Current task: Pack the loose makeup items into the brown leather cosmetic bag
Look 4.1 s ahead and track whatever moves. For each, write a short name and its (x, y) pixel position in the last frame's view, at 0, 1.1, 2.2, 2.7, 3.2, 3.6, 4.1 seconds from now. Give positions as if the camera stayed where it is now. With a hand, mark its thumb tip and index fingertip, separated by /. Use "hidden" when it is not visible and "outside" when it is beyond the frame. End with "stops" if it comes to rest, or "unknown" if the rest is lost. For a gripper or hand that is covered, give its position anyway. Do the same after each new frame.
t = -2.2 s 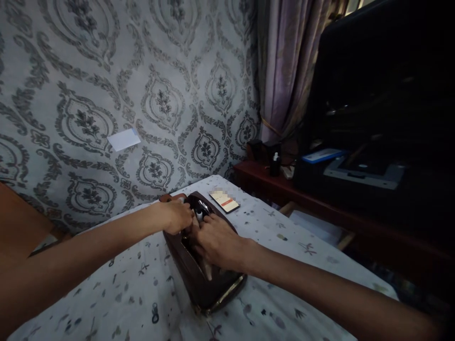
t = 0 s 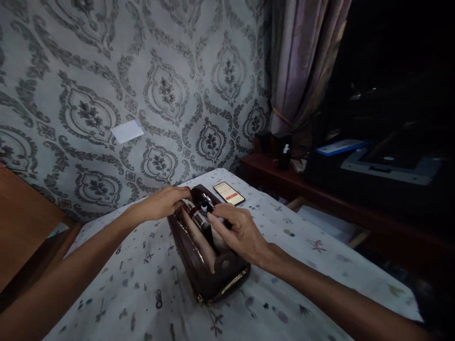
right hand: (209, 213)/(220, 232) (211, 228)/(206, 235) (214, 235)/(206, 238) outside outside (144, 295)/(135, 293) (156, 311)/(140, 306)

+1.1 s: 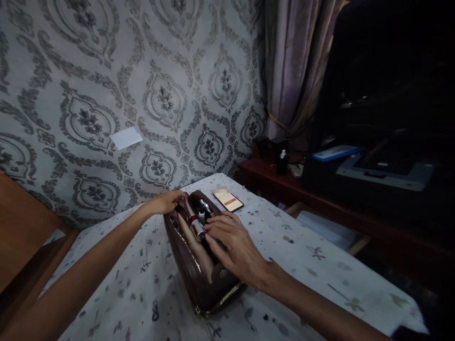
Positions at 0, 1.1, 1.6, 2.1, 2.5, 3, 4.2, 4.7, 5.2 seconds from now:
pink tube with silver cap: hidden hidden (128, 218) (128, 218) (128, 218) (130, 224) (134, 285) (137, 288) (126, 297)
right hand: (208, 236)/(203, 242) (210, 243)/(202, 246) outside outside (139, 306)/(130, 304) (151, 323)/(135, 318) (145, 299)/(148, 285) (140, 295)/(148, 299) (130, 307)/(140, 302)

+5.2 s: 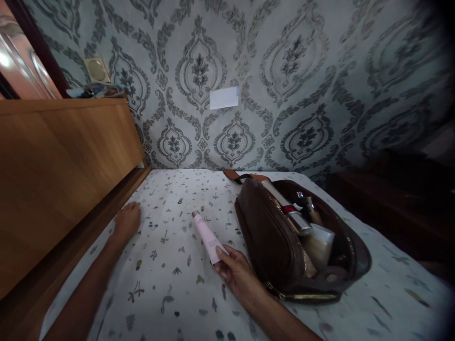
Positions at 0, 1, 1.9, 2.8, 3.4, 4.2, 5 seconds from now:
left hand: (142, 209)/(145, 205) (192, 203)/(197, 204) (196, 210)/(202, 208) (201, 213)/(206, 212) (200, 213)/(204, 214) (198, 212)/(203, 213) (196, 210)/(196, 208)
right hand: (216, 247)/(213, 247) (220, 248)/(215, 247) (222, 246)/(215, 249) (222, 246)/(214, 243) (221, 249)/(214, 243) (223, 251)/(219, 243) (217, 257)/(212, 241)

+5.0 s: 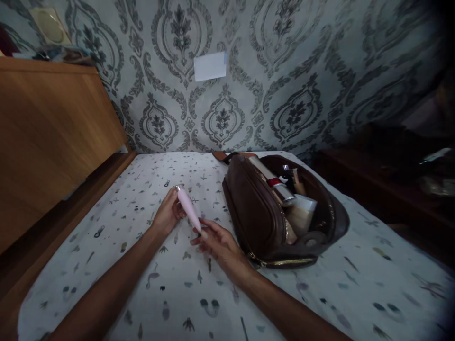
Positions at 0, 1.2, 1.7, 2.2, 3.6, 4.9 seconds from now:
pink tube with silver cap: (189, 210) (196, 215) (196, 215) (196, 217) (189, 212) (193, 216)
right hand: (200, 232)/(197, 219) (209, 223)/(204, 217) (204, 228)/(203, 217) (203, 229)/(202, 217) (199, 235)/(199, 219) (206, 223)/(199, 226)

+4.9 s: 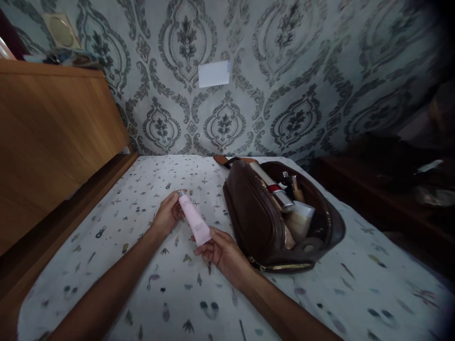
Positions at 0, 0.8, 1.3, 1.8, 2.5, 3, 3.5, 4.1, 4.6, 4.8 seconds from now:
pink tube with silver cap: (194, 219) (195, 222) (195, 220) (195, 219) (193, 217) (192, 216) (196, 214) (207, 207) (260, 186) (294, 182)
left hand: (180, 193)/(185, 191) (180, 193)/(186, 192) (180, 193)/(184, 192) (179, 193)/(184, 191) (178, 190)/(184, 186) (179, 191)/(184, 186) (191, 194)/(192, 184) (208, 177)/(204, 167) (268, 145)/(255, 137) (310, 144)/(292, 137)
right hand: (207, 227)/(200, 230) (201, 237)/(195, 231) (198, 243)/(197, 231) (198, 244)/(197, 230) (211, 225)/(202, 226) (206, 233)/(201, 227) (200, 240)/(203, 225) (219, 216)/(209, 229) (214, 220)/(205, 229) (213, 222)/(205, 229)

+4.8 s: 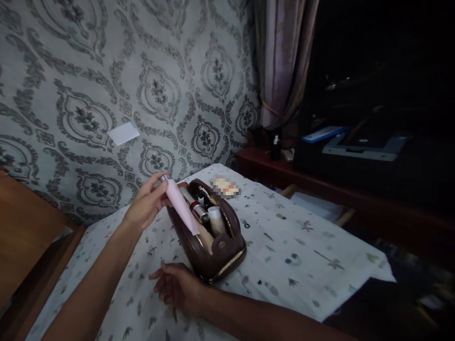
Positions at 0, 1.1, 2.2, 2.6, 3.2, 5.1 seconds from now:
pink tube with silver cap: (181, 206) (192, 215) (197, 213) (203, 217) (206, 218) (209, 222)
left hand: (171, 181)/(170, 175) (191, 194)/(191, 194) (191, 190)/(190, 190) (198, 191)/(194, 192) (202, 192)/(195, 194) (196, 215)/(200, 216)
right hand: (160, 264)/(153, 278) (159, 268)/(153, 280) (158, 274)/(152, 283) stops

